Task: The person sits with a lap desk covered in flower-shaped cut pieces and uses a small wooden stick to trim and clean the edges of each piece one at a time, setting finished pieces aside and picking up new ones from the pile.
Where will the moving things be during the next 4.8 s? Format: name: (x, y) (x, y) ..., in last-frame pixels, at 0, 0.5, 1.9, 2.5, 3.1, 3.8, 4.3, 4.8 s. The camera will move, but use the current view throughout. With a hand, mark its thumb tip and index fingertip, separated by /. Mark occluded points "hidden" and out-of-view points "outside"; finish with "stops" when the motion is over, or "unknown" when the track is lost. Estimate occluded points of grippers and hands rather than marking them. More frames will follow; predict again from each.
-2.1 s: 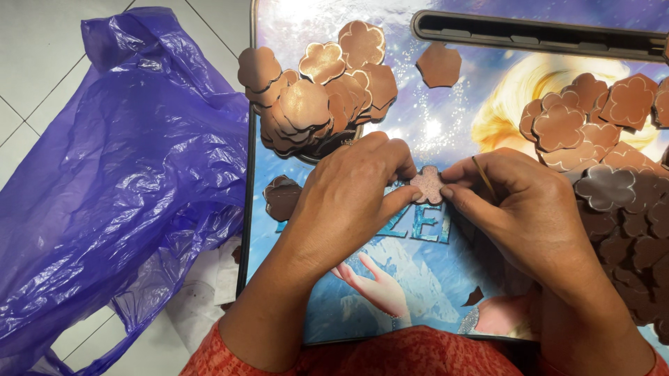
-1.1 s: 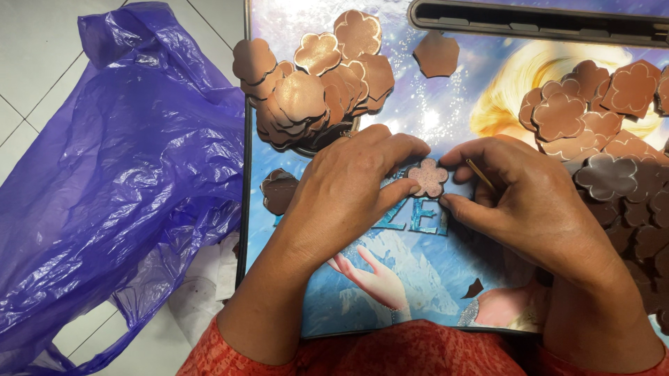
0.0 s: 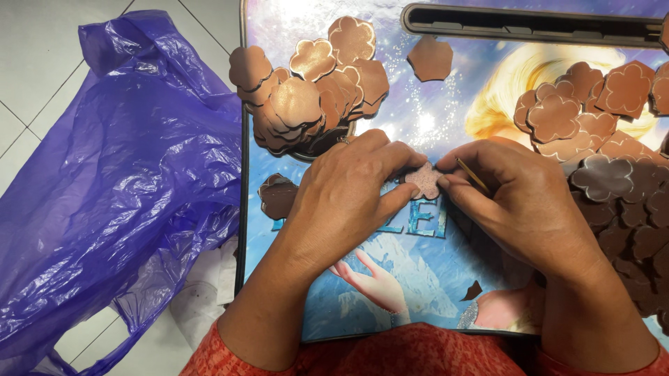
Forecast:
thin wooden stick: (474, 175) (474, 173) (483, 169) (485, 168) (481, 170) stops
left hand: (422, 187)/(418, 164) (409, 195)/(400, 168) (410, 200)/(401, 171) (407, 197)/(399, 168) (408, 199)/(397, 171) (410, 200)/(399, 171) (411, 202)/(401, 169) (410, 208)/(414, 179)

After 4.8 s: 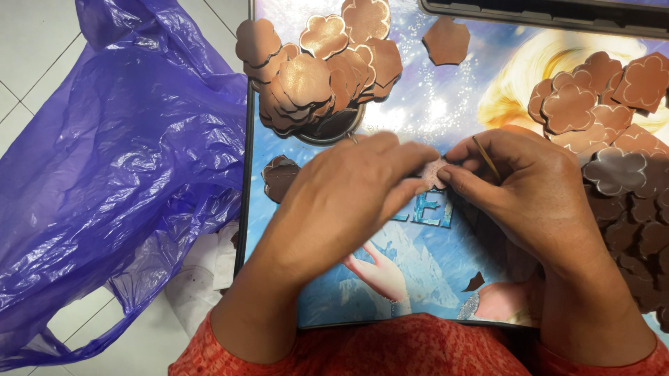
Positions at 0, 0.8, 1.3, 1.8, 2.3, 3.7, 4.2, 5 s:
thin wooden stick: (487, 159) (578, 173) (612, 172) (470, 205) (457, 207) (461, 182) (471, 173) (489, 178)
left hand: (420, 191)/(425, 161) (458, 258)/(432, 174) (462, 268)/(432, 187) (402, 254)/(401, 253) (387, 259)/(395, 257) (412, 256)/(400, 251) (464, 271)/(412, 240) (469, 268)/(433, 173)
right hand: (449, 173)/(453, 156) (558, 157)/(524, 159) (607, 165)/(568, 163) (453, 193)/(453, 190) (440, 194)/(440, 192) (445, 171)/(449, 169) (458, 161)/(460, 162) (474, 166)/(476, 169)

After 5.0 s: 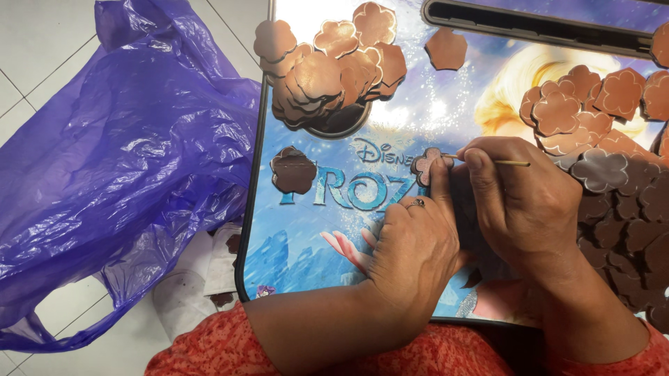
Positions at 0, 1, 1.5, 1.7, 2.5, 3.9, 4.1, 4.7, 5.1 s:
thin wooden stick: (486, 160) (497, 162) (495, 166) (500, 164) (481, 183) (470, 191) (476, 190) (492, 184) (479, 188)
left hand: (466, 258)/(433, 163) (458, 250)/(435, 162) (456, 239)/(436, 160) (459, 204)/(437, 163) (443, 171)/(429, 159) (439, 169)/(427, 160) (439, 169)/(429, 160) (443, 172)/(427, 161) (444, 172)/(427, 160)
right hand: (473, 149)/(474, 153) (483, 151)/(484, 152) (479, 154)/(484, 156) (486, 150)/(487, 154) (462, 172)/(467, 173) (453, 181)/(451, 178) (456, 178)/(458, 179) (472, 169)/(476, 177) (459, 178)/(464, 177)

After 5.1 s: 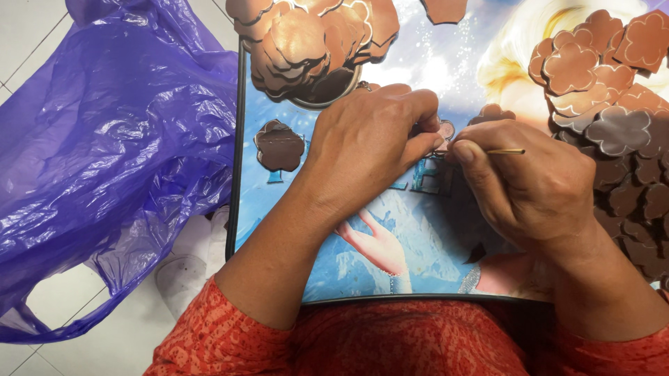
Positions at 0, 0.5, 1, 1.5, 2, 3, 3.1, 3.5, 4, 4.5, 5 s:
thin wooden stick: (480, 151) (510, 126) (495, 121) (473, 127) (466, 127) (533, 107) (557, 99) (515, 119) (483, 130) outside (496, 108)
pale pink flower-shaped template: (437, 137) (433, 131) (430, 130) (427, 130) (426, 131) (420, 82) (420, 88) (417, 91) (424, 93) (453, 102) (459, 124)
dark brown leather piece: (437, 137) (437, 137) (437, 137) (437, 137) (437, 137) (437, 137) (437, 137) (437, 137) (452, 142) hidden hidden
dark brown leather piece: (491, 122) (491, 122) hidden hidden hidden (494, 136) (522, 136) hidden hidden hidden hidden
left hand: (441, 137)/(423, 124) (427, 171)/(429, 129) (420, 188)/(433, 125) (420, 195)/(422, 141) (418, 202)/(417, 155) (426, 71)/(411, 57) (429, 74)/(424, 54) (420, 75)/(416, 58) (427, 72)/(423, 61) (448, 95)/(464, 65) (459, 104)/(446, 93)
right hand: (457, 141)/(463, 140) (494, 109)/(491, 115) (480, 108)/(479, 107) (454, 116)/(454, 114) (453, 116)/(449, 117) (514, 139)/(531, 110) (557, 141)/(569, 120) (483, 135)/(502, 106) (461, 146)/(474, 123) outside (473, 126)/(461, 128)

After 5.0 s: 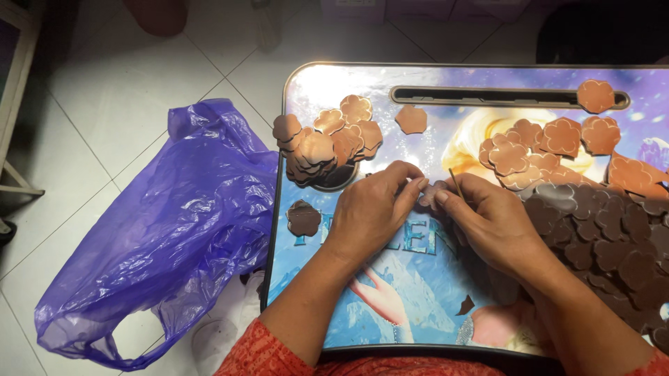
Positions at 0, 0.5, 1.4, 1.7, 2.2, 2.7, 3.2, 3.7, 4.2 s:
thin wooden stick: (457, 185) (450, 186) (515, 159) (505, 165) (497, 159) (447, 181) (439, 182) (435, 189) (460, 182)
pale pink flower-shaped template: (430, 196) (430, 194) (475, 174) (467, 173) (453, 176) (415, 205) stops
dark brown angular leather piece: hidden hidden (432, 192) (422, 192) (418, 205) (411, 209) (409, 205) (410, 206) (415, 202)
left hand: (423, 183)/(415, 176) (329, 122)/(332, 111) (435, 190)/(440, 172) (432, 216)/(440, 160) (416, 236)/(428, 162) (403, 212)/(398, 190) (404, 210)/(399, 190) (395, 207)/(401, 191) (406, 206)/(398, 196)
right hand: (441, 198)/(437, 200) (437, 193)/(437, 193) (487, 167)/(476, 173) (478, 175)/(471, 164) (467, 174)/(465, 168) (428, 200)/(425, 186) (422, 198)/(420, 183) (423, 203)/(422, 187) (450, 200)/(447, 187)

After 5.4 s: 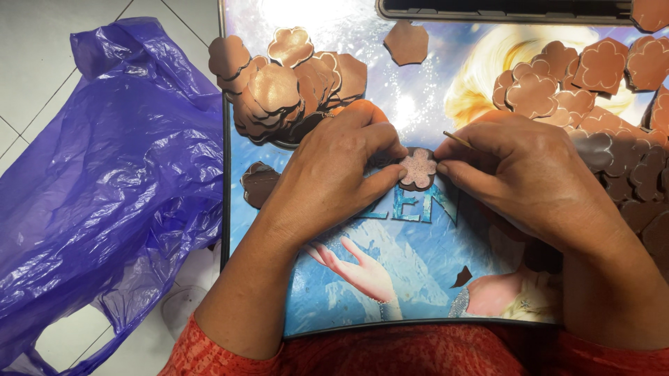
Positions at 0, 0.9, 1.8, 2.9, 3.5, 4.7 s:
thin wooden stick: (459, 141) (457, 140) (456, 144) (499, 148) (432, 182) (439, 169)
left hand: (401, 172)/(391, 160) (403, 171)/(396, 151) (400, 170)/(386, 156) (439, 235)/(417, 172) (435, 239)/(402, 244) (410, 237)/(407, 228)
right hand: (451, 168)/(447, 148) (447, 164)/(447, 149) (448, 165)/(442, 150) (482, 136)/(463, 122) (421, 184)/(420, 181) (422, 169)/(426, 167)

